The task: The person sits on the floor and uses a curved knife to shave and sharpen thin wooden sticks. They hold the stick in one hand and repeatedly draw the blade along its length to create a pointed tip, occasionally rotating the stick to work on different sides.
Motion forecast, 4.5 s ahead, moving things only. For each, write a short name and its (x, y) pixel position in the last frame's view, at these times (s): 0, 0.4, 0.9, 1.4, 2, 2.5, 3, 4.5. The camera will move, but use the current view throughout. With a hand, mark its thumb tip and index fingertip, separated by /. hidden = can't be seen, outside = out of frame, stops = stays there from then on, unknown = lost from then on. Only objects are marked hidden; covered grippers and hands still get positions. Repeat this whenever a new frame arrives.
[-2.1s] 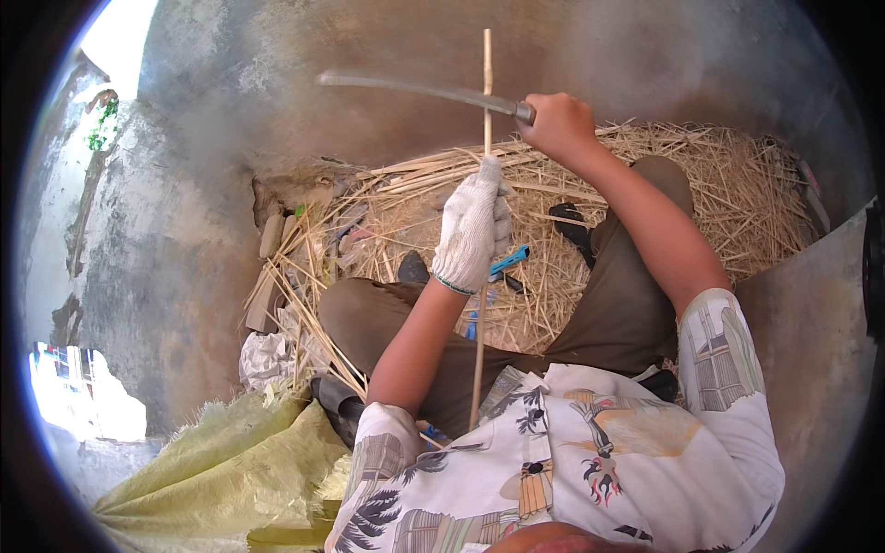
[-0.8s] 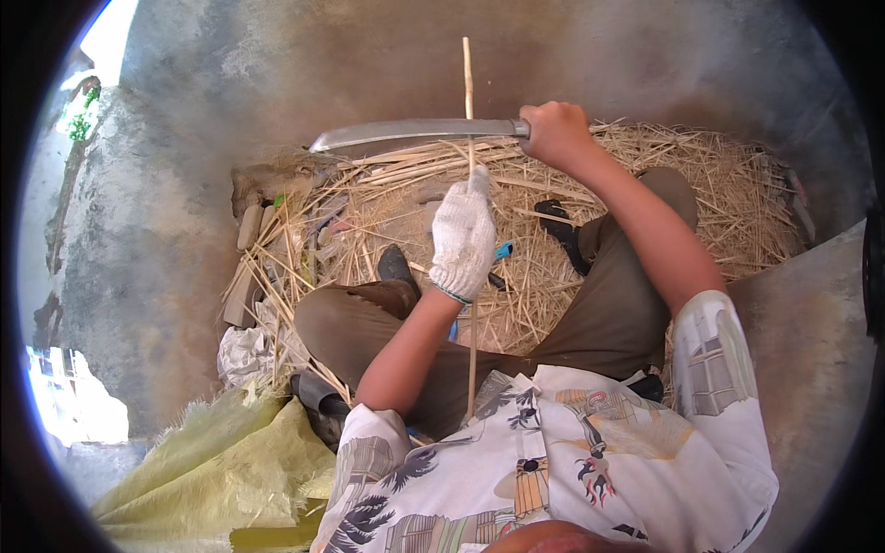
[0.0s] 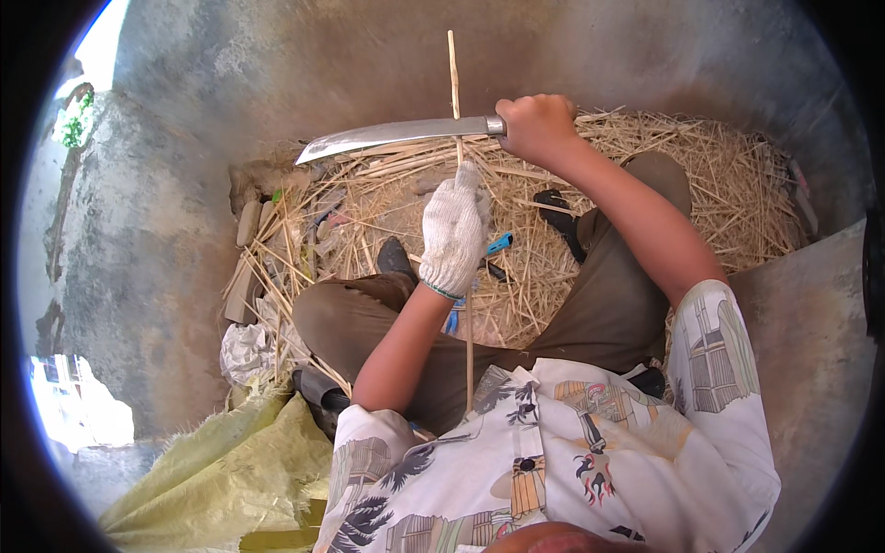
curved knife with wooden handle: (431, 129) (425, 145) (449, 57) (411, 134) (429, 99) (608, 34) (535, 38) (605, 32)
thin wooden stick: (459, 156) (459, 158) (482, 161) (452, 146) (459, 150) (462, 147) (462, 148) (492, 195)
left hand: (468, 168)/(483, 201) (471, 169)/(484, 206) (475, 172)/(490, 211) (451, 162)/(469, 205) (453, 162)/(463, 214) (457, 162)/(478, 193) (470, 163)/(481, 194) (489, 211)/(496, 222)
right hand: (507, 135)/(514, 126) (510, 124)/(512, 119) (516, 94)/(522, 89) (502, 109)/(509, 101) (519, 94)/(527, 89) (557, 59)/(564, 62) (540, 74)/(550, 84) (553, 44)/(579, 70)

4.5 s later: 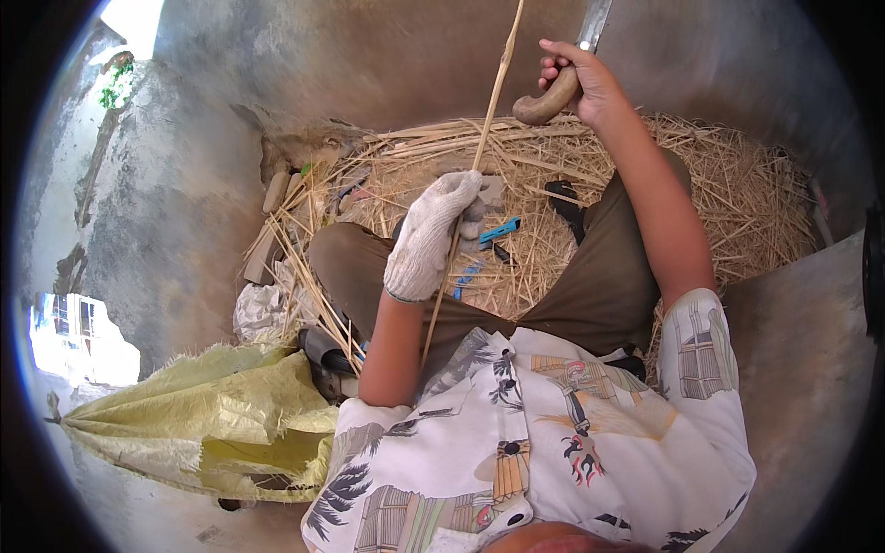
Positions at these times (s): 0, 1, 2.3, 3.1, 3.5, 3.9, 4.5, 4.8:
curved knife with wooden handle: (593, 25) (563, 84) (571, 84) (599, 22) (468, 73) (489, 52) (498, 50) (461, 121)
thin wooden stick: (477, 162) (510, 182) (519, 202) (441, 159) (444, 144) (456, 151) (481, 150) (469, 151)
left hand: (472, 174)/(482, 187) (503, 158)/(509, 173) (397, 140)/(423, 163) (459, 171)/(467, 168) (455, 162)/(461, 177) (460, 163)/(455, 199) (471, 168)/(452, 203) (461, 168)/(444, 205)
right hand: (545, 36)/(570, 60) (556, 64)/(554, 71) (562, 63)/(563, 69) (552, 53)/(564, 60) (520, 100)/(536, 101) (524, 85)/(535, 81) (543, 87)/(551, 85) (536, 98)/(545, 92)

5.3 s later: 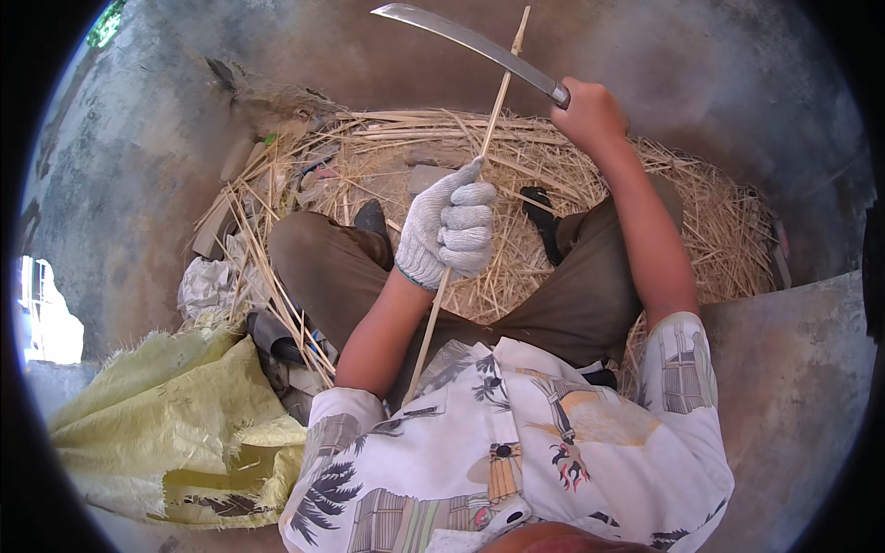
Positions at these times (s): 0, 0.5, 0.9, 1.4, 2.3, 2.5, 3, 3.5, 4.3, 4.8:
curved knife with wooden handle: (494, 51) (602, 34) (541, 45) (459, 60) (456, 86) (469, 64) (466, 80) (454, 117) (453, 95) (487, 60)
thin wooden stick: (484, 149) (504, 161) (484, 148) (466, 148) (471, 152) (484, 163) (498, 180) (481, 173) (478, 173) (488, 178)
left hand: (470, 164)/(448, 199) (487, 178)/(461, 218) (476, 158)/(474, 196) (472, 159)/(463, 192) (477, 165)/(469, 199) (493, 173)/(481, 206) (513, 193)/(500, 222) (495, 183)/(489, 211) (488, 185)/(484, 216) (496, 188)/(491, 222)
right hand: (554, 104)/(563, 100) (589, 67)/(593, 76) (556, 93)/(564, 100) (528, 104)/(535, 104) (527, 120)/(535, 119) (533, 108)/(541, 108) (539, 107)/(549, 106) (526, 135)/(533, 133) (524, 123)/(529, 122) (537, 105)/(542, 105)

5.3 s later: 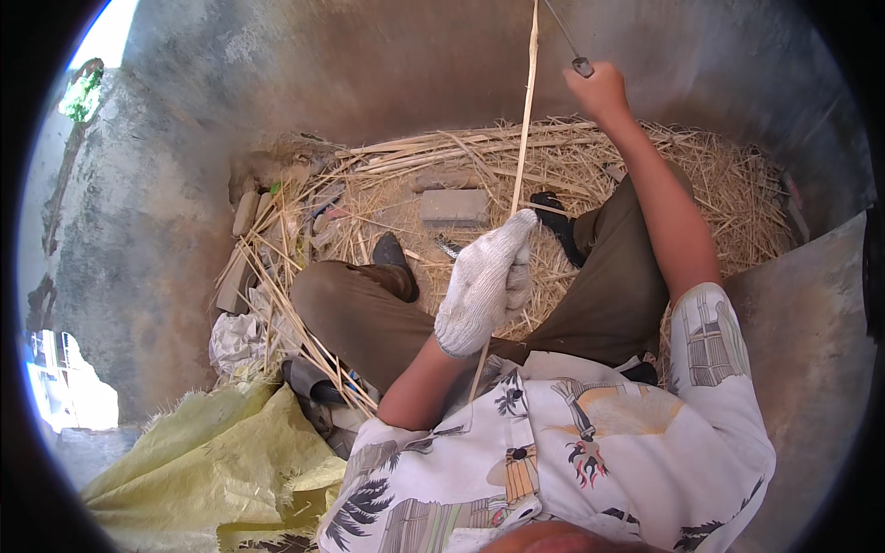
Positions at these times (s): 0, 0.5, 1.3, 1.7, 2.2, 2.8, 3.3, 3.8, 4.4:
curved knife with wooden handle: (564, 32) (452, 103) (443, 106) (478, 68) (486, 81) (460, 100) (488, 65) (489, 58) (467, 116)
thin wooden stick: (516, 199) (484, 202) (479, 188) (494, 194) (505, 206) (487, 194) (497, 203) (493, 202) (484, 197)
left hand: (527, 220)/(519, 257) (499, 211)/(497, 237) (485, 198)/(488, 235) (500, 206)/(499, 242) (503, 252)/(512, 223) (494, 209)/(497, 240) (497, 248)/(503, 219) (502, 256)/(499, 222) (507, 237)/(496, 239)
right hand: (566, 74)/(578, 88) (521, 125)/(527, 123) (518, 124)/(522, 117) (536, 106)/(540, 103) (541, 119)/(547, 116) (535, 122)/(539, 120) (550, 107)/(553, 105) (543, 102)/(546, 100) (547, 110)/(546, 101)

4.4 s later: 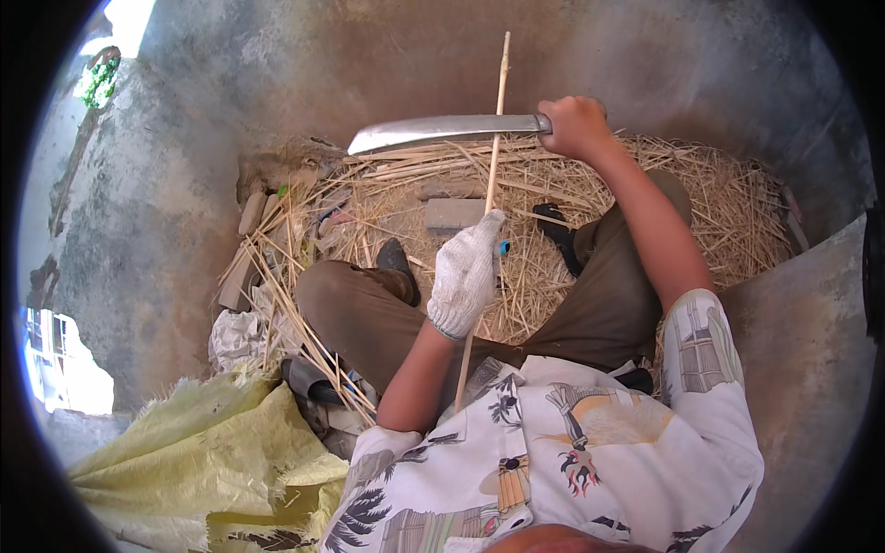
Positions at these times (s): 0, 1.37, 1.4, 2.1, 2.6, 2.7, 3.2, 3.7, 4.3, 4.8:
curved knife with wooden handle: (476, 124) (445, 78) (449, 72) (455, 72) (474, 60) (477, 58) (453, 92) (474, 55) (497, 50) (463, 101)
thin wooden stick: (489, 200) (470, 191) (471, 192) (476, 202) (488, 206) (490, 205) (484, 206) (494, 207) (490, 200) (470, 191)
left hand: (510, 239)/(499, 241) (474, 239)/(480, 202) (474, 239)/(480, 202) (482, 246)/(487, 213) (488, 248)/(494, 217) (491, 248)/(497, 217) (489, 247)/(494, 223) (493, 249)/(503, 218) (502, 233)/(499, 235) (477, 204)/(484, 223)
right hand: (552, 121)/(551, 112) (516, 110)/(533, 111) (518, 109)/(531, 109) (529, 102)/(547, 107) (546, 108)/(555, 104) (545, 112)/(554, 109) (535, 109)/(551, 110) (547, 90)/(557, 91) (552, 100)/(558, 99) (535, 130)/(538, 126)

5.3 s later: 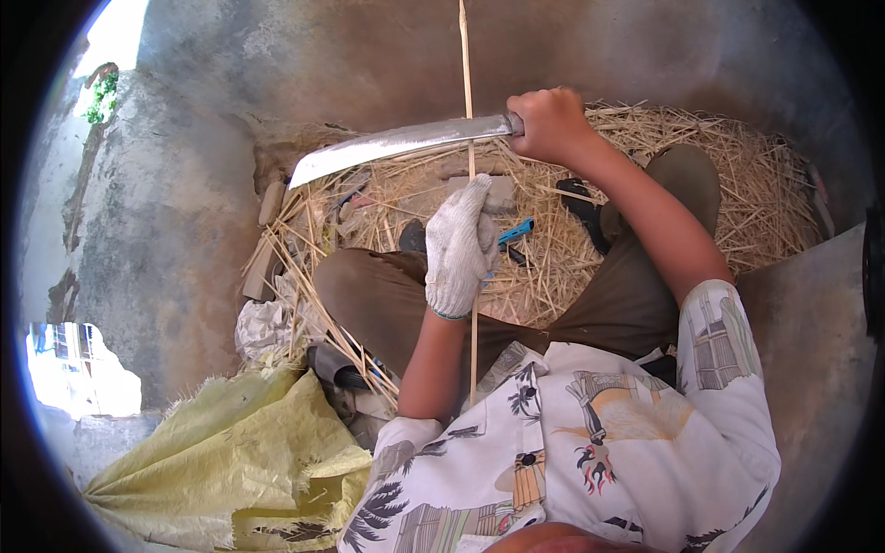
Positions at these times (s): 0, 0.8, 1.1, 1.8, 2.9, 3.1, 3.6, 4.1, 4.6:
curved knife with wooden handle: (436, 134) (491, 44) (429, 146) (442, 141) (451, 72) (480, 40) (452, 147) (462, 143) (459, 78)
thin wooden stick: (472, 169) (503, 182) (472, 174) (492, 183) (494, 188) (512, 195) (482, 176) (482, 187) (486, 193)
left hand: (480, 184)/(489, 203) (508, 198)/(518, 221) (481, 188)/(490, 209) (507, 207)/(512, 216) (501, 203)/(511, 226) (528, 224)/(525, 239) (478, 193)/(499, 218) (496, 211)/(491, 204) (490, 224)/(487, 215)
right hand: (519, 132)/(520, 121) (543, 94)/(550, 95) (512, 149)/(514, 138) (523, 133)/(534, 128) (528, 83)/(537, 84) (544, 79)/(552, 77) (525, 140)/(528, 129) (533, 144)/(534, 132) (525, 108)/(528, 101)

